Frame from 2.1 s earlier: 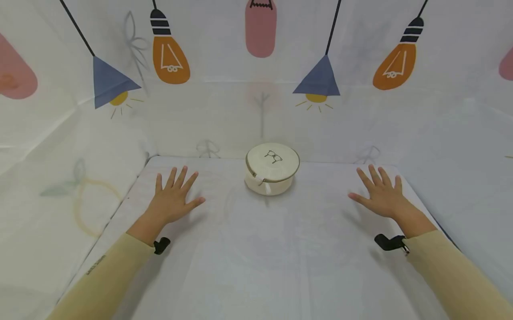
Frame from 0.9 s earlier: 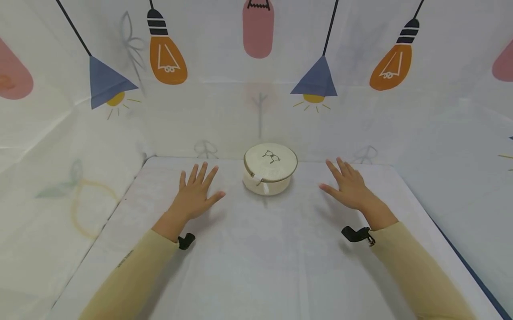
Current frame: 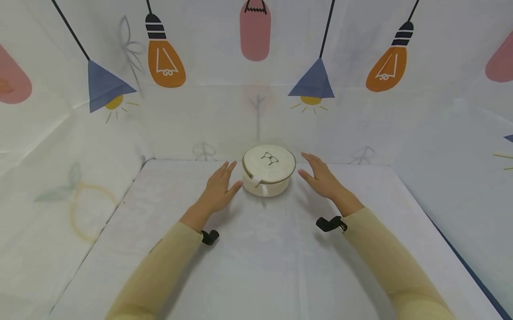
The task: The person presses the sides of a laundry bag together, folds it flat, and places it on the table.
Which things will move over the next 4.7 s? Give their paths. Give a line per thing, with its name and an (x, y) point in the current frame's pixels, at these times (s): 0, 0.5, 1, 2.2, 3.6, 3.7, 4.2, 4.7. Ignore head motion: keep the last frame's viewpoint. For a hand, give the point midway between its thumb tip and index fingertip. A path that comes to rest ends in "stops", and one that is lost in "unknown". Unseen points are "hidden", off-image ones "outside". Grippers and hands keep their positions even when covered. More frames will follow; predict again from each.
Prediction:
left hand: (238, 171) (244, 165) (247, 161) (255, 160) (255, 162) stops
right hand: (302, 162) (295, 158) (291, 155) (287, 154) (284, 156) (284, 156) (283, 157) (281, 160)

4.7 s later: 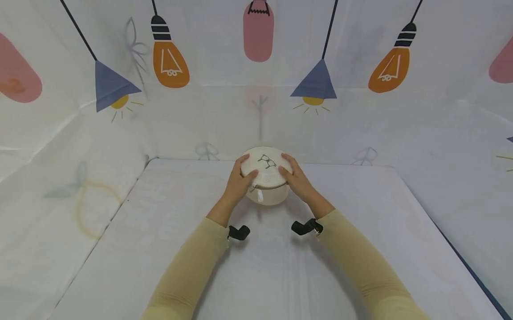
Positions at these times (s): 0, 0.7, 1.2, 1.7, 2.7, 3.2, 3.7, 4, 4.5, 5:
left hand: (253, 162) (250, 161) (257, 167) (256, 167) (254, 169) (252, 166) (255, 172) stops

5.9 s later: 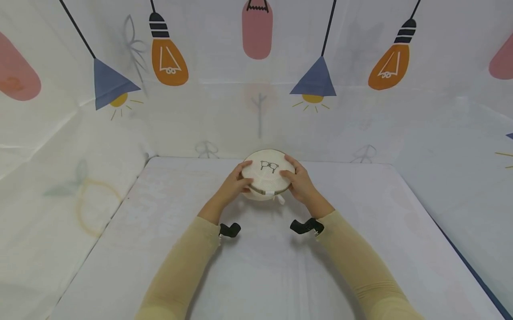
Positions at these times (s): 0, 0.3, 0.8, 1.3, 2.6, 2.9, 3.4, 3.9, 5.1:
round white mesh laundry bag: (267, 174) (266, 176) (266, 177) (266, 178) (265, 182) stops
left hand: (253, 171) (251, 172) (250, 173) (249, 176) (250, 178) (251, 179) (252, 179) (253, 179) (256, 183)
right hand: (283, 163) (283, 164) (282, 166) (281, 168) (279, 174) (279, 175) (279, 176) (280, 177) (276, 183)

